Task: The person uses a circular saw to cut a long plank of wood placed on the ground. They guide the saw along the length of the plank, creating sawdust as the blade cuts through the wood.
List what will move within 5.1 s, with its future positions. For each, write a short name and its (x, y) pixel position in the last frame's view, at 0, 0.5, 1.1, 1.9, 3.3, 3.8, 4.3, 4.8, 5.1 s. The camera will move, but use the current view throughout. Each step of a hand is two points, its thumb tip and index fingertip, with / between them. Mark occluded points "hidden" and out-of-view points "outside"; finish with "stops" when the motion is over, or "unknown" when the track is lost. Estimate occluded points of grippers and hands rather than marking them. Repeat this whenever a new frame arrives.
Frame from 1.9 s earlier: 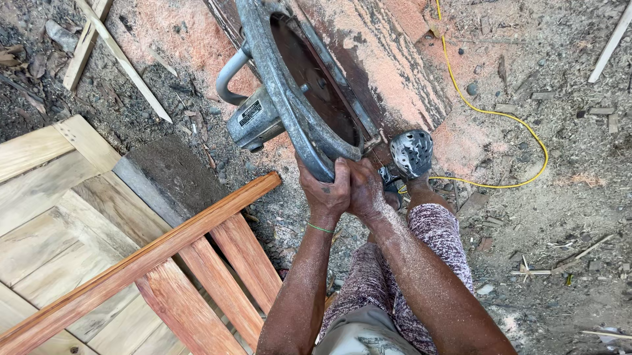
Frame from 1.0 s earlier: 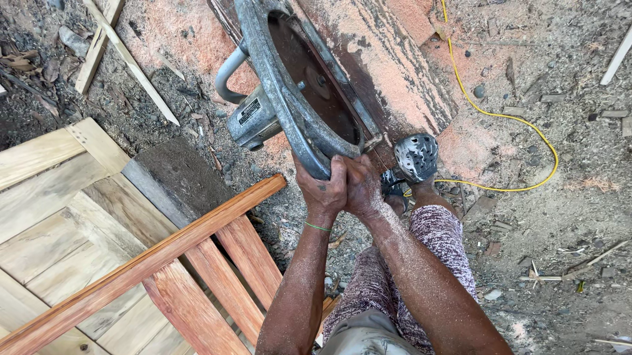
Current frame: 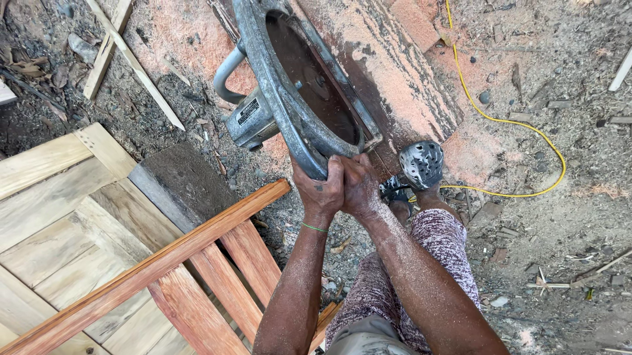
large grey circular saw: (291, 91) (289, 84) (286, 78) (275, 74) (269, 68) (263, 59) (260, 51) (250, 40) (254, 37)
left hand: (333, 158)/(309, 137) (330, 152)/(306, 130) (326, 147)/(300, 127) (324, 147)/(310, 129) (317, 133)/(303, 118) (315, 124)/(292, 106) (307, 119)/(299, 102) (299, 108)/(280, 88) (298, 107)/(285, 92)
right hand: (320, 179)/(332, 165) (314, 173)/(329, 163) (311, 167)/(324, 159) (323, 171)/(328, 162) (336, 149)/(331, 157) (327, 134)/(321, 149) (312, 154)/(319, 149) (298, 145)/(302, 127) (302, 140)/(314, 120)

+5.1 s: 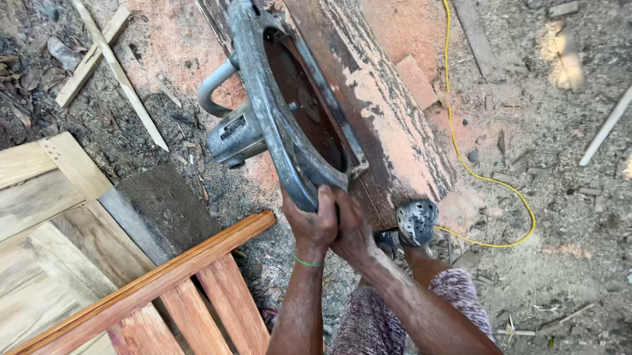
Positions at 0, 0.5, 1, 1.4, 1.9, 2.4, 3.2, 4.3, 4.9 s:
large grey circular saw: (279, 108) (283, 105) (278, 104) (276, 101) (274, 100) (272, 100) (267, 88) (269, 80) (267, 72)
left hand: (323, 188)/(309, 169) (324, 184)/(311, 172) (319, 181)/(304, 165) (317, 176)/(301, 162) (315, 175)/(294, 156) (315, 171)/(296, 155) (308, 161)/(290, 142) (300, 148)/(266, 120) (297, 141)/(271, 115)
right hand: (314, 208)/(329, 189) (311, 215)/(320, 192) (306, 213)/(315, 189) (304, 211)/(315, 180) (303, 207)/(313, 180) (302, 209)/(313, 179) (293, 200)/(305, 169) (288, 191)/(302, 164) (285, 186)/(298, 156)

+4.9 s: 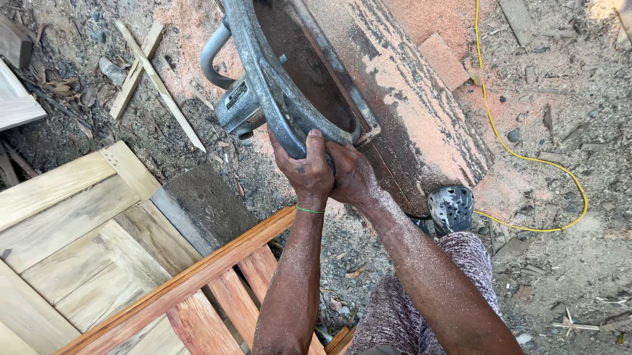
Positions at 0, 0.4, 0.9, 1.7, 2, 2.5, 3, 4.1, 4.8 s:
large grey circular saw: (281, 69) (279, 66) (272, 56) (295, 132) (290, 130) (282, 127) (277, 80) (266, 57) (267, 64)
yellow and black power cord: (565, 170) (565, 170) (565, 170) (530, 246) (553, 194) (425, 47) stops
left hand: (313, 133)/(288, 110) (315, 132)/(283, 108) (309, 124)/(281, 100) (308, 117)/(270, 104) unknown
right hand: (307, 178)/(318, 147) (310, 170)/(320, 143) (307, 166)/(317, 142) (362, 251)/(375, 246) (515, 225)/(524, 216) outside/(299, 323) (343, 189)/(355, 159) (319, 167)/(319, 144) (327, 149)/(326, 152)

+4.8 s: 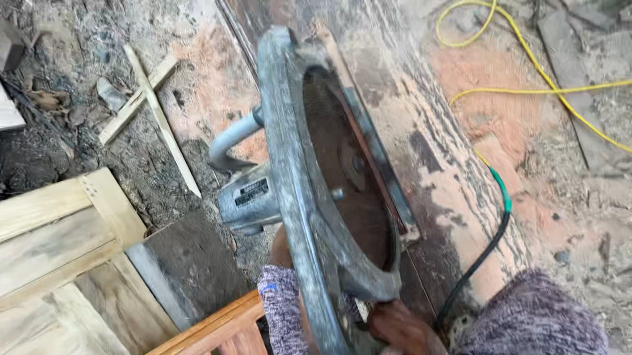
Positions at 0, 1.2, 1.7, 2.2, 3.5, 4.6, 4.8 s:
large grey circular saw: (311, 187) (330, 189) (334, 181) (324, 174) (316, 150) (308, 123) (304, 120)
left hand: (385, 320)/(304, 269) (375, 318)/(293, 267) (377, 311)/(297, 251) (369, 299)/(293, 237) (356, 274)/(274, 208) (341, 251)/(259, 180) (338, 242)/(259, 174)
right hand: (385, 330)/(374, 310) (356, 329)/(359, 298) (355, 324)/(353, 296) (351, 313)/(349, 283) (333, 291)/(335, 255) (318, 276)/(319, 230) (318, 274)/(315, 224)

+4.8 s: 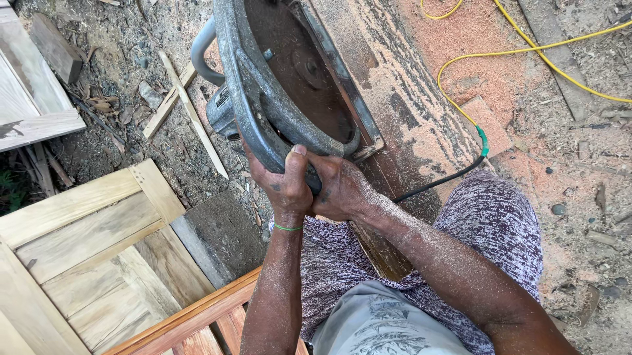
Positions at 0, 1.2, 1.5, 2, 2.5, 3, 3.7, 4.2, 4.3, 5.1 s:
large grey circular saw: (278, 81) (270, 63) (267, 60) (263, 75) (261, 61) (261, 52) (258, 42) (252, 39) (251, 38) (235, 36)
left hand: (298, 152)/(251, 115) (286, 133)/(244, 100) (286, 132)/(238, 94) (283, 135)/(231, 92) (285, 130)/(235, 89) (283, 124)/(231, 79) (276, 109)/(223, 70) (270, 100)/(218, 59) (268, 98)/(217, 57) (262, 92)/(209, 53)
right hand: (301, 198)/(297, 161) (294, 184)/(291, 144) (292, 178)/(288, 142) (298, 175)/(283, 138) (300, 172)/(289, 140) (299, 169)/(287, 132) (291, 159)/(280, 123) (288, 153)/(277, 115) (287, 152)/(277, 113) (285, 141)/(275, 109)

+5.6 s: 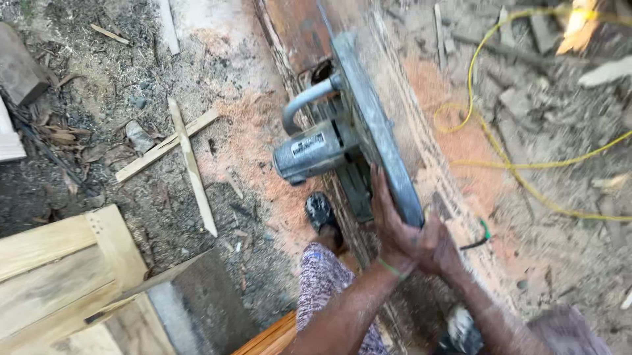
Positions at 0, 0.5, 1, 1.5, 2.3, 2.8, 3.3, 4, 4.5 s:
large grey circular saw: (355, 138) (358, 142) (349, 134) (360, 126) (379, 113) (373, 111) (369, 110) (362, 105) (363, 103)
left hand: (430, 209)/(378, 169) (418, 227)/(369, 192) (404, 206)/(353, 184) (417, 203)/(367, 173) (423, 189)/(376, 155) (417, 183)/(370, 147) (415, 178)/(368, 141) (413, 170)/(368, 131) (412, 165)/(364, 128)
right hand: (402, 225)/(406, 198) (403, 262)/(402, 236) (406, 232)/(391, 230) (395, 238)/(398, 215) (394, 232)/(398, 206) (392, 227)/(396, 201) (389, 222)/(392, 200) (390, 210)/(393, 192) (388, 210)/(392, 185)

